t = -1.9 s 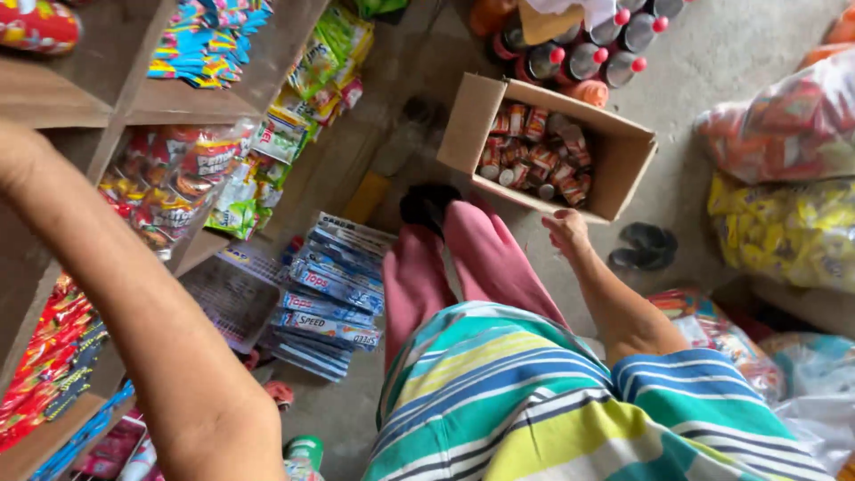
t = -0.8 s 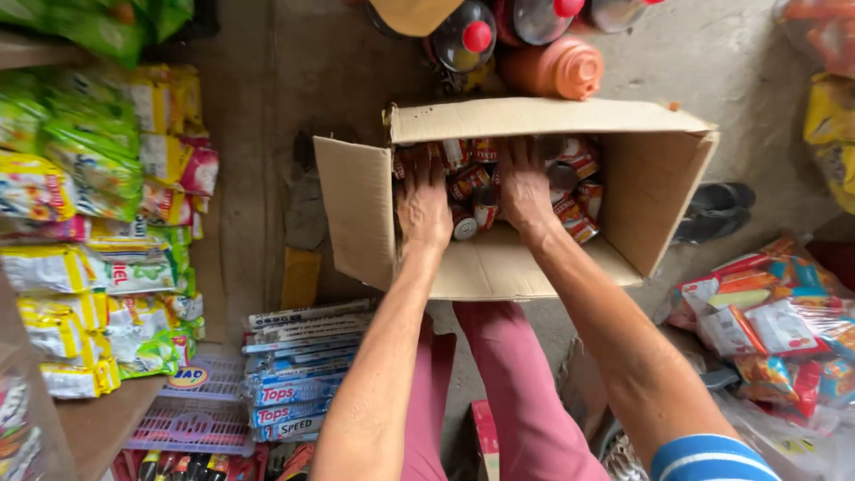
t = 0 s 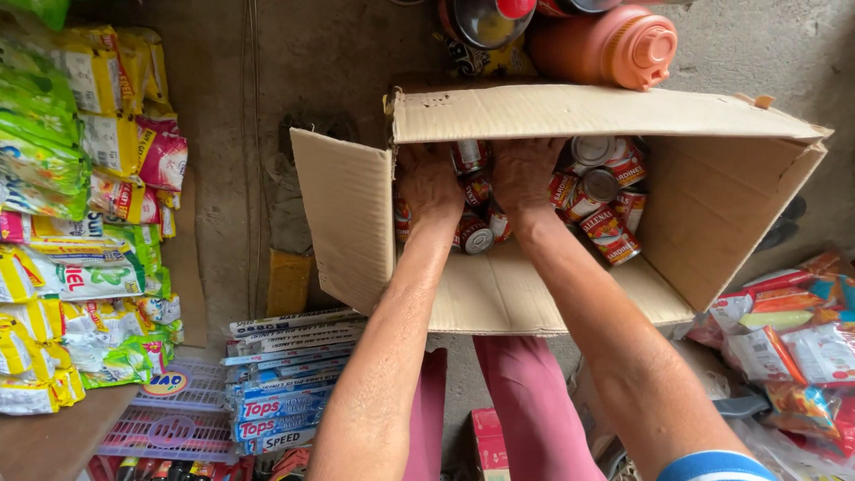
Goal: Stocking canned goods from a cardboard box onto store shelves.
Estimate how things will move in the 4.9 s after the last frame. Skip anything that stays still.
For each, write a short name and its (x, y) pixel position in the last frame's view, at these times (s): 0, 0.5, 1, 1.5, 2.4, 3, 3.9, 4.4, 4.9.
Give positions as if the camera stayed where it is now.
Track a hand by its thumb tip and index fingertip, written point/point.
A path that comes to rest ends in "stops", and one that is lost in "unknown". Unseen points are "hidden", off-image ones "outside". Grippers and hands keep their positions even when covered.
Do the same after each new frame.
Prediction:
red sardine can: hidden (524, 178) (698, 389) hidden hidden hidden hidden hidden hidden
red sardine can: hidden (443, 221) outside hidden hidden hidden hidden hidden hidden
left hand: (441, 178)/(432, 134) (461, 239)/(436, 185) outside/(454, 375) unknown
right hand: (499, 150)/(503, 112) (513, 211)/(519, 189) (781, 475)/(851, 346) unknown

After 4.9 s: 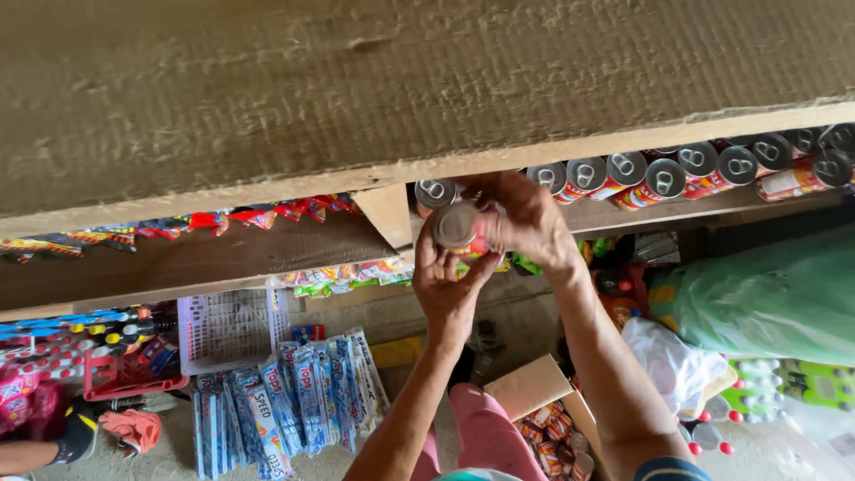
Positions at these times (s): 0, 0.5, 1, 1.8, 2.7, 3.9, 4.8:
red sardine can: (466, 230) (491, 220) (534, 205) hidden hidden hidden hidden
red sardine can: hidden hidden hidden hidden hidden (551, 422) (580, 465)
red sardine can: hidden hidden hidden hidden hidden (569, 467) outside
left hand: (492, 260)/(441, 214) (509, 242)/(463, 202) (512, 231)/(499, 219) (442, 219)/(405, 220) outside/(519, 471) (550, 436)/(547, 408) outside/(587, 455)
right hand: (475, 219)/(467, 183) (485, 258)/(487, 196) (528, 199)/(551, 166) (513, 192)/(527, 176) outside (580, 476)/(580, 469) outside

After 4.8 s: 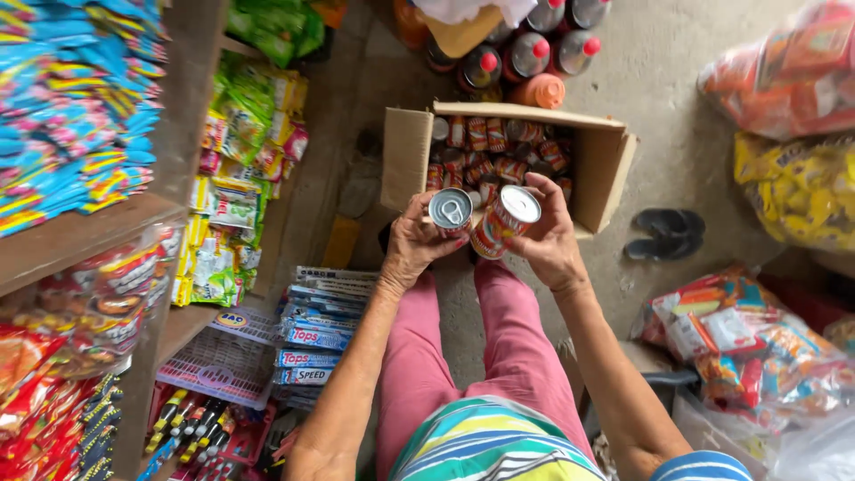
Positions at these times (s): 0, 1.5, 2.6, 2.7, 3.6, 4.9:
red sardine can: (450, 212) outside hidden hidden hidden hidden
red sardine can: (506, 220) outside hidden hidden hidden hidden
left hand: (465, 238)/(448, 193) outside outside outside (354, 302)/(345, 284) (499, 183)/(504, 157)
right hand: (507, 239)/(528, 174) outside outside outside (518, 249)/(533, 230) (535, 212)/(549, 187)

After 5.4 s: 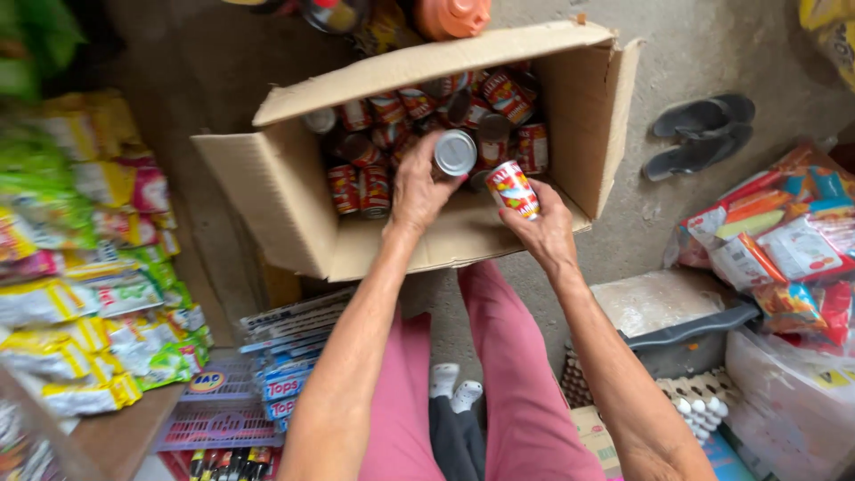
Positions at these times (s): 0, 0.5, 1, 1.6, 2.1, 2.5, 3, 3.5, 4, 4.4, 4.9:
red sardine can: (453, 155) (206, 338) outside hidden hidden hidden hidden hidden hidden hidden hidden
red sardine can: (513, 191) (413, 314) outside outside hidden hidden hidden hidden hidden hidden hidden
left hand: (461, 175)/(442, 130) (257, 294)/(295, 252) outside outside unknown
right hand: (504, 211)/(526, 178) (425, 370)/(425, 273) outside unknown

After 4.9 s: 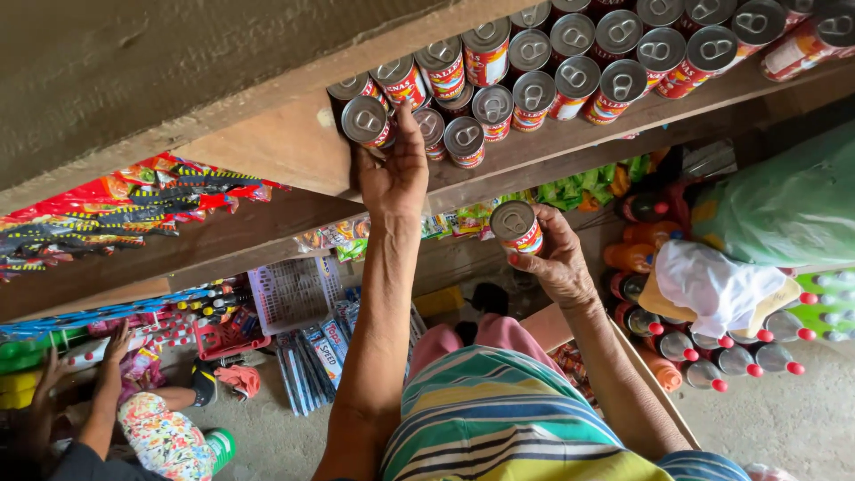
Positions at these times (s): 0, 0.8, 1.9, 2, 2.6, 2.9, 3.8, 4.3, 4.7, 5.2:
red sardine can: (517, 228) (495, 218) (466, 180) (458, 140) (441, 106) stops
left hand: (360, 136)/(391, 113) (511, 243)/(475, 173) (386, 195)/(284, 192) (338, 159)/(251, 166) (364, 181)/(283, 188) (515, 254)/(506, 208) (512, 402)/(525, 390) (580, 392)/(587, 376) (621, 375)/(620, 352) (607, 407)/(614, 386)
right hand: (511, 262)/(523, 214) (502, 259)/(505, 200) (456, 228)/(461, 174) (442, 187)/(457, 139) (418, 148)/(447, 99) (514, 211)/(519, 194) (569, 450)/(579, 452) (594, 404)/(616, 405) (594, 400)/(610, 396) (597, 421)/(623, 425)

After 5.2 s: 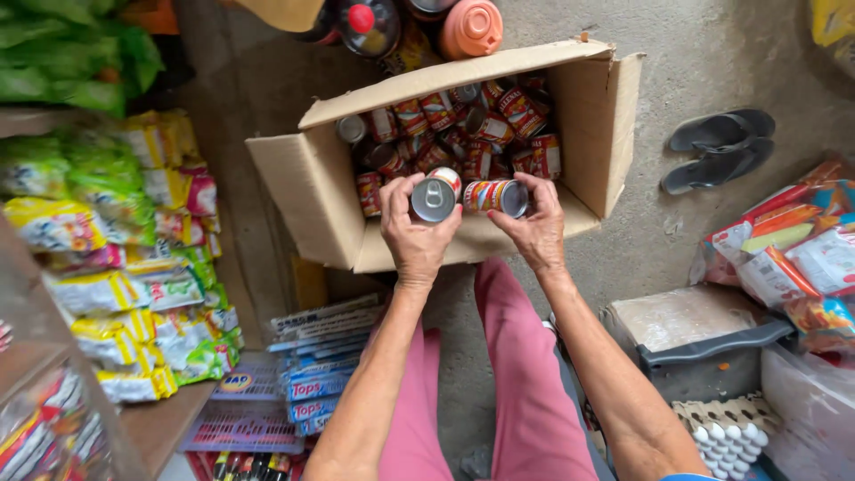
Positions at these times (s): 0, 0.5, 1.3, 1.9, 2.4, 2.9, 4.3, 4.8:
red sardine can: (436, 195) (247, 334) hidden hidden hidden hidden hidden hidden
red sardine can: (494, 198) (387, 269) outside hidden hidden hidden hidden hidden
left hand: (456, 205)/(419, 178) (285, 334)/(218, 304) unknown
right hand: (493, 211)/(519, 173) (403, 299)/(433, 235) outside unknown

